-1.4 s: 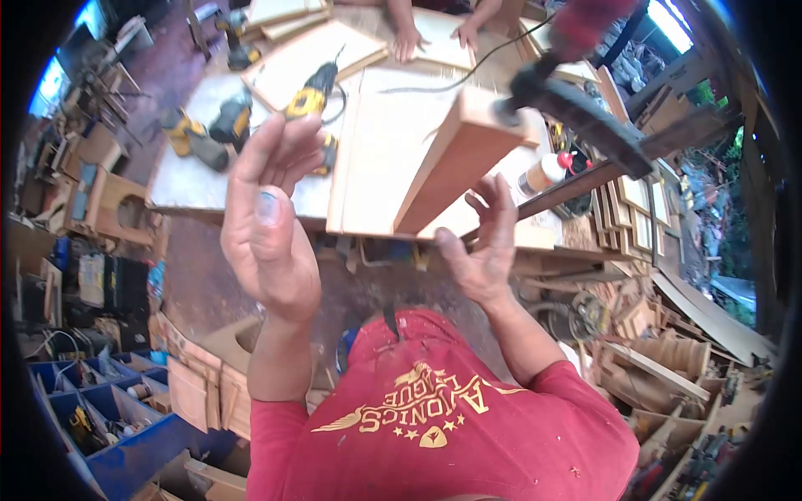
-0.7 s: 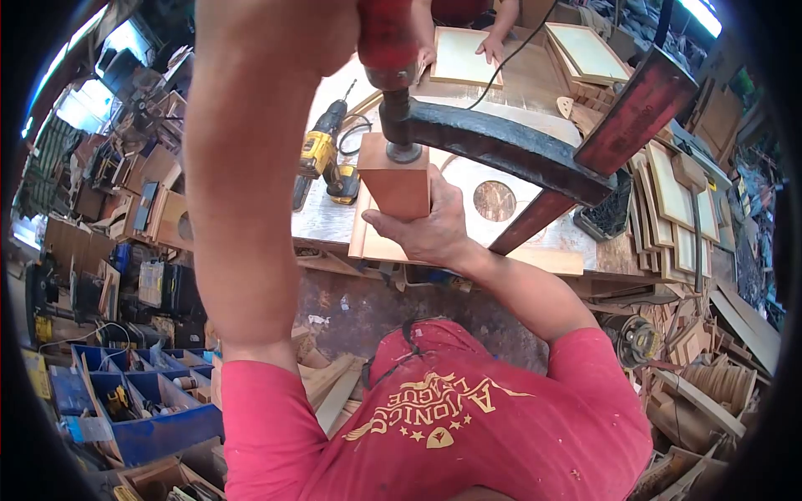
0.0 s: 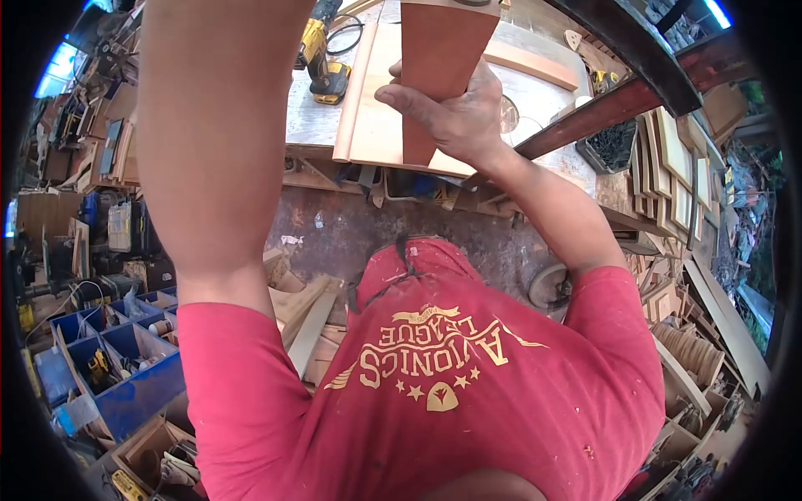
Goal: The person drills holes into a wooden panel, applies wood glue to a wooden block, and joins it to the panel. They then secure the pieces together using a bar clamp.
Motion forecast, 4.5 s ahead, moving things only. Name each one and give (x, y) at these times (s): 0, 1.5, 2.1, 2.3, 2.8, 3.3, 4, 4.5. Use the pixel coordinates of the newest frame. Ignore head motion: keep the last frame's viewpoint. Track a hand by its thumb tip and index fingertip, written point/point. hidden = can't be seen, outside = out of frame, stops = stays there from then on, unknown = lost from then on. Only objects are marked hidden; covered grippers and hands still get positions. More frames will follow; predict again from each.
metal bar clamp with red handle: (627, 100) (642, 113) (634, 120) (628, 120) (609, 118) (594, 114) (555, 88) (579, 91)
long reddish wooden block: (436, 69) (444, 76) (475, 82) (465, 79) (435, 68) stops
right hand: (383, 91)/(401, 71) (406, 107)/(444, 55) (419, 153)/(426, 144) (420, 150)/(428, 130) (518, 113)/(574, 99) (529, 98)/(552, 93) (518, 101)/(542, 104) (518, 101)/(538, 93)

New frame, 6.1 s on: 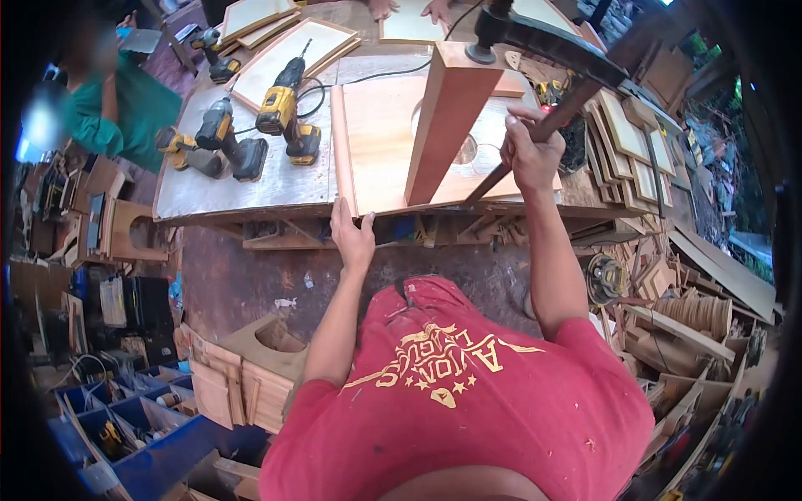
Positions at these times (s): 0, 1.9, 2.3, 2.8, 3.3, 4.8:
metal bar clamp with red handle: (574, 100) (568, 132) (531, 123) (539, 142) (542, 144) (559, 122)
wooden panel with round hole: (407, 140) (370, 123) (370, 123) (370, 123) (370, 123) (439, 146)
left hand: (369, 218)/(341, 201) (548, 46)/(542, 38) (530, 47)/(529, 33) (522, 56)/(520, 48) (530, 54)/(517, 43) (419, 208)/(415, 187)

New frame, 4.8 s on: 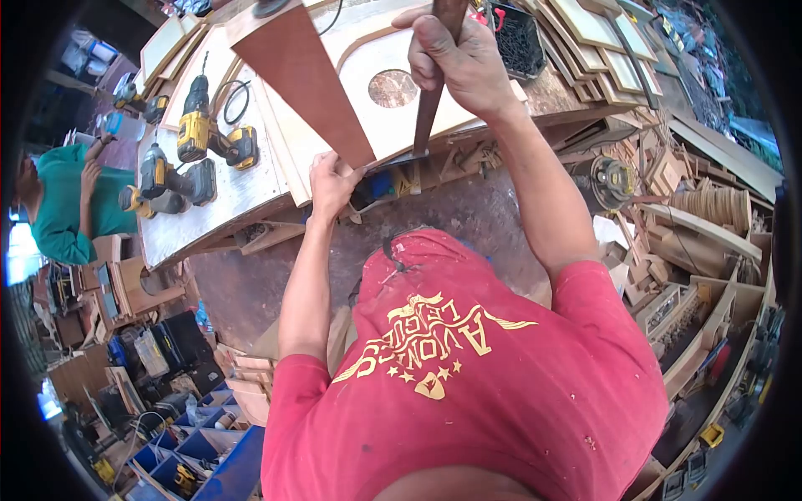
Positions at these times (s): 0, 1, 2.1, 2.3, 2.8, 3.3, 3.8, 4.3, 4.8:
metal bar clamp with red handle: (446, 23) (476, 15) (489, 29) (496, 19) (498, 22) (499, 38) (493, 30) (511, 2) (512, 9)
left hand: (363, 170)/(351, 150) (361, 169)/(350, 149) (364, 170)/(351, 148) (345, 152)/(317, 114) unknown
right hand: (414, 24)/(396, 38) (456, 33)/(423, 55) (440, 69)/(427, 90) (445, 66)/(431, 90) (444, 62)/(440, 89) (461, 71)/(444, 94) (461, 52)/(442, 76) (464, 46)/(450, 76) (465, 51)/(453, 80)

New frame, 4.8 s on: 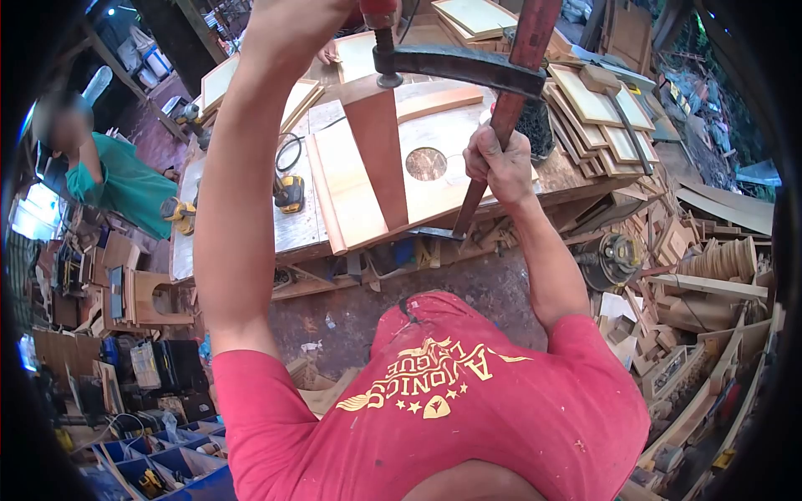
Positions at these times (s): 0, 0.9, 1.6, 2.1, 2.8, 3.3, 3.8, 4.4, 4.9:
metal bar clamp with red handle: (510, 105) (510, 148) (498, 174) (495, 166) (489, 163) (489, 169) (488, 165) (493, 159) (480, 153)
long reddish wooden block: (378, 148) (392, 146) (406, 147) (402, 149) (406, 152) (407, 153) (402, 153) (373, 146) (373, 146)
left hand: outside (389, 236)/(381, 209) (389, 230)/(381, 212) (391, 231)/(382, 213) (388, 233)/(374, 203) (386, 231)/(376, 207) (387, 231)/(376, 207) (262, 15)/outside outside
right hand: (485, 132)/(476, 153) (474, 164)/(466, 182) (452, 185)/(450, 196) (454, 175)/(447, 196) (446, 175)/(442, 195) stops

